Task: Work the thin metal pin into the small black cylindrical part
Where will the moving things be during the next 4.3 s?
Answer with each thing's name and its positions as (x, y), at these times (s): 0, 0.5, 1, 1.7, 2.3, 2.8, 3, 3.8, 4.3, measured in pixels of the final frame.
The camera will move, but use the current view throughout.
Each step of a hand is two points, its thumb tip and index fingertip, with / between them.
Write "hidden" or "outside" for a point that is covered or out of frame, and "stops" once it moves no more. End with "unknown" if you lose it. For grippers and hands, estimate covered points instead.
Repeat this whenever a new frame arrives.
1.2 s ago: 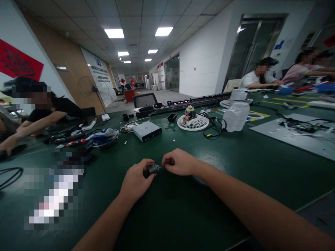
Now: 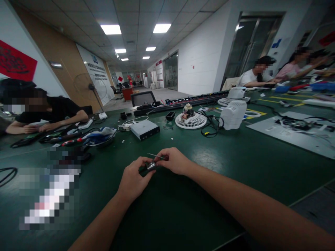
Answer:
small black cylindrical part: (148, 167) (152, 168) (155, 169) (153, 168) (149, 171) (143, 163) (145, 164) (148, 168) (147, 168)
left hand: (153, 171)/(152, 162) (153, 173)/(155, 165) (155, 174)/(157, 165) (151, 173)/(154, 167) (153, 175)/(155, 169) (147, 166)/(144, 164) (148, 167)/(146, 164) (152, 171)/(152, 163) (152, 171)/(152, 162)
right hand: (156, 165)/(154, 163) (156, 168)/(157, 163) (158, 168)/(158, 163) (155, 172)/(157, 166) (156, 170)/(158, 166) (162, 156)/(160, 155) (163, 159)/(160, 159) (165, 162)/(162, 163) (164, 163)/(162, 165)

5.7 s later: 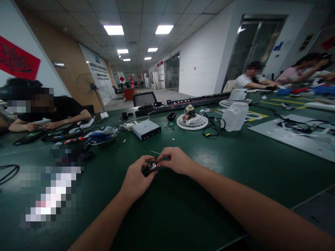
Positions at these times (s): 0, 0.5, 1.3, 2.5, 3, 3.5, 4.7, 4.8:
left hand: (155, 171)/(156, 160) (155, 173)/(157, 163) (158, 177)/(158, 167) (153, 169)/(152, 162) (150, 169)/(151, 162) (152, 170)/(152, 163) (151, 165)/(149, 158) (151, 164)/(149, 158)

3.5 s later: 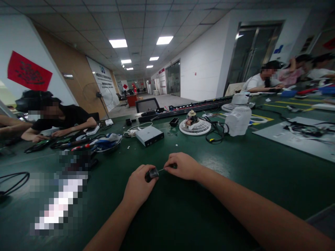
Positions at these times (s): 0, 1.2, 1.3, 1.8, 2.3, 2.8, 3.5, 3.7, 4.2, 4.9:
right hand: (167, 169)/(165, 169) (165, 172)/(166, 169) (165, 174)/(165, 171) (162, 172)/(161, 169) (163, 173)/(162, 170) (163, 172)/(161, 172) (162, 172)/(160, 170) (163, 171)/(162, 170) (162, 174)/(161, 171) (163, 171)/(160, 167)

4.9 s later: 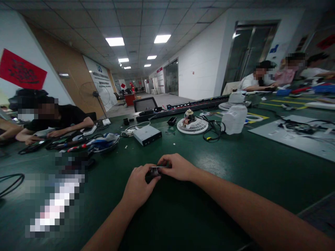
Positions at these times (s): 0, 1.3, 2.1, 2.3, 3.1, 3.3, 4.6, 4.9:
small round metal cap: hidden (156, 171) (155, 172) (155, 170) (164, 172) hidden hidden hidden
left hand: (158, 177)/(157, 168) (153, 176)/(154, 169) (153, 176)/(153, 169) (153, 175)/(153, 168) (152, 174)/(152, 167) (152, 174)/(151, 167) (154, 177)/(154, 170) (155, 177)/(155, 171)
right hand: (160, 170)/(158, 166) (165, 170)/(162, 169) (164, 171)/(161, 171) (164, 167)/(162, 167) (165, 167)/(168, 166) (163, 175)/(164, 170) (164, 167)/(159, 165) (162, 168)/(155, 160)

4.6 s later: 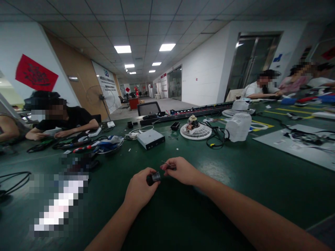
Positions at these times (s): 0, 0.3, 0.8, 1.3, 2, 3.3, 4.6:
small black cylindrical part: (153, 178) (154, 179) (154, 179) (154, 179) (156, 180) (156, 179) (149, 173)
small round metal cap: hidden hidden hidden hidden (161, 176) (162, 176) (153, 171)
left hand: (157, 181)/(157, 175) (158, 181)/(158, 175) (158, 181)/(158, 175) (158, 182)/(157, 174) (161, 183)/(161, 175) (161, 183)/(160, 175) (153, 175)/(150, 170)
right hand: (167, 172)/(162, 170) (166, 172)/(158, 164) (166, 175)/(163, 169) (170, 177)/(170, 174) (164, 176)/(162, 174) (164, 179)/(162, 176) (168, 170)/(164, 169)

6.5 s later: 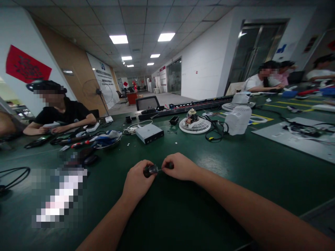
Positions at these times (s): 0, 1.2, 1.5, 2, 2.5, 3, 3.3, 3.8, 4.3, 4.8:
thin metal pin tool with dark handle: (166, 167) (165, 162) (165, 164) (166, 165) (165, 157) (166, 165) (165, 164) (167, 163) (164, 163) (166, 159)
small round metal cap: (156, 169) (159, 170) (160, 171) (161, 172) (155, 166) (156, 169) (156, 168) (162, 173) (161, 172) (160, 170)
left hand: (154, 173)/(154, 167) (160, 176)/(159, 168) (160, 177)/(159, 168) (160, 179)/(161, 169) (154, 171)/(153, 164) (153, 172)/(154, 166) (154, 173)/(155, 167) (153, 173)/(154, 167) (153, 173)/(154, 167) (159, 177)/(159, 169)
right hand: (165, 169)/(163, 170) (162, 169)/(162, 167) (162, 171)/(162, 168) (162, 173)/(163, 171) (165, 161)/(162, 158) (167, 167)/(163, 167) (167, 166)/(163, 167) (168, 167)/(167, 167) (162, 171)/(161, 169) (162, 169)/(162, 168)

